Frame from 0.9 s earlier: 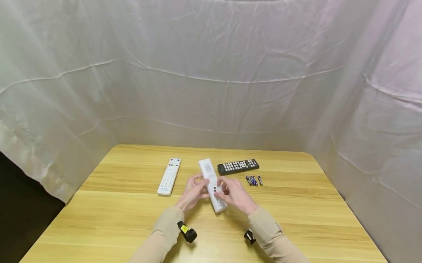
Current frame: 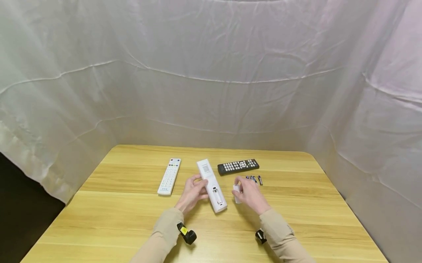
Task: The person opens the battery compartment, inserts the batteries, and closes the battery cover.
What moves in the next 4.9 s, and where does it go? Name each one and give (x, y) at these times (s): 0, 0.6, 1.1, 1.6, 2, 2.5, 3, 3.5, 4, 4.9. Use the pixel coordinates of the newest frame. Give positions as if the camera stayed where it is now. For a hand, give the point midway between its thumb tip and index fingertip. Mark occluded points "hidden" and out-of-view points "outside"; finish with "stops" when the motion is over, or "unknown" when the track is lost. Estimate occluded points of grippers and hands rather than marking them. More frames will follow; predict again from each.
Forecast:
white battery cover: (237, 194) (244, 200) stops
blue battery: (247, 178) (247, 178) (247, 178) (247, 178) (247, 178) hidden hidden hidden hidden (238, 178)
right hand: (235, 190) (241, 195) (241, 196) (241, 197) (240, 197) (245, 180) (247, 176) (248, 179) (248, 180) (239, 178)

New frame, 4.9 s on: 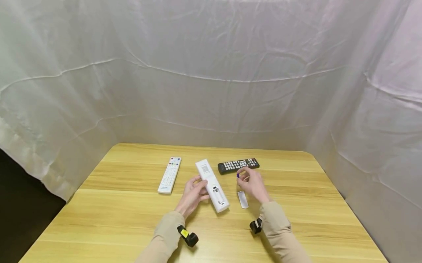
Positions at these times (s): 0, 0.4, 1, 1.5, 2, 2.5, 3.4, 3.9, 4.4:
blue battery: (238, 177) (231, 179) (228, 183) (221, 188) (218, 190) (218, 192) (219, 191) hidden hidden
right hand: (239, 177) (232, 178) (228, 183) (222, 188) (218, 192) stops

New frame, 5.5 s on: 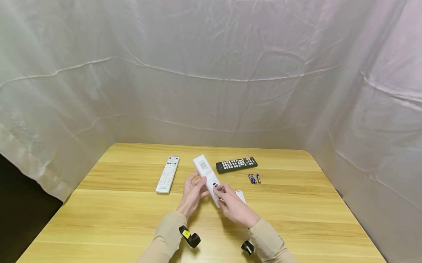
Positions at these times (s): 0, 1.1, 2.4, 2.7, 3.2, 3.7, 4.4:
right hand: (217, 194) (223, 194) (261, 176) (260, 173) (258, 174) (258, 175) (259, 178)

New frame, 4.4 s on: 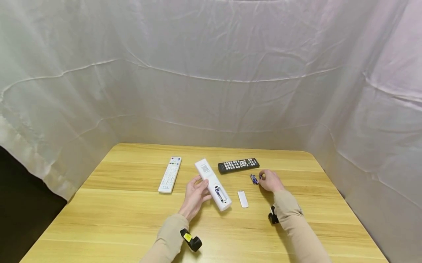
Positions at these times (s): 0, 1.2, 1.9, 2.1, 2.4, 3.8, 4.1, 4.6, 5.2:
blue battery: (261, 178) (260, 179) (243, 186) (240, 187) (234, 190) (225, 196) stops
right hand: (261, 178) (259, 180) (245, 188) (244, 189) (238, 193) (228, 200) (227, 201) stops

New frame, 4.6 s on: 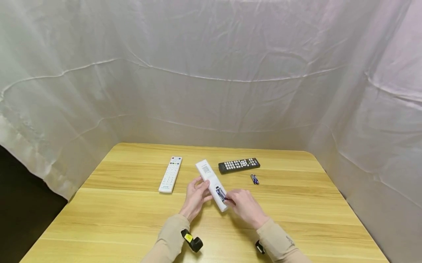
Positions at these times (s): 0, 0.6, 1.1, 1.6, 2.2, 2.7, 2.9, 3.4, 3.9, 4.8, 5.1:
right hand: (226, 202) (226, 202) (227, 204) (228, 204) (229, 203) (228, 204) (228, 204) (229, 201) (236, 194) (241, 194) (241, 195)

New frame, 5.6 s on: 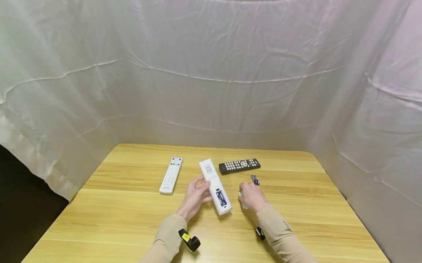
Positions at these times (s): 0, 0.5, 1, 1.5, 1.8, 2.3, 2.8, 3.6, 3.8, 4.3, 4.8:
white battery cover: (243, 200) (244, 200) (239, 194) (234, 190) (232, 189) (226, 187) (221, 190) (220, 194) (220, 196) stops
right hand: (242, 197) (241, 195) (238, 191) (233, 189) (230, 187) (224, 185) (219, 187) (218, 190) (218, 191) stops

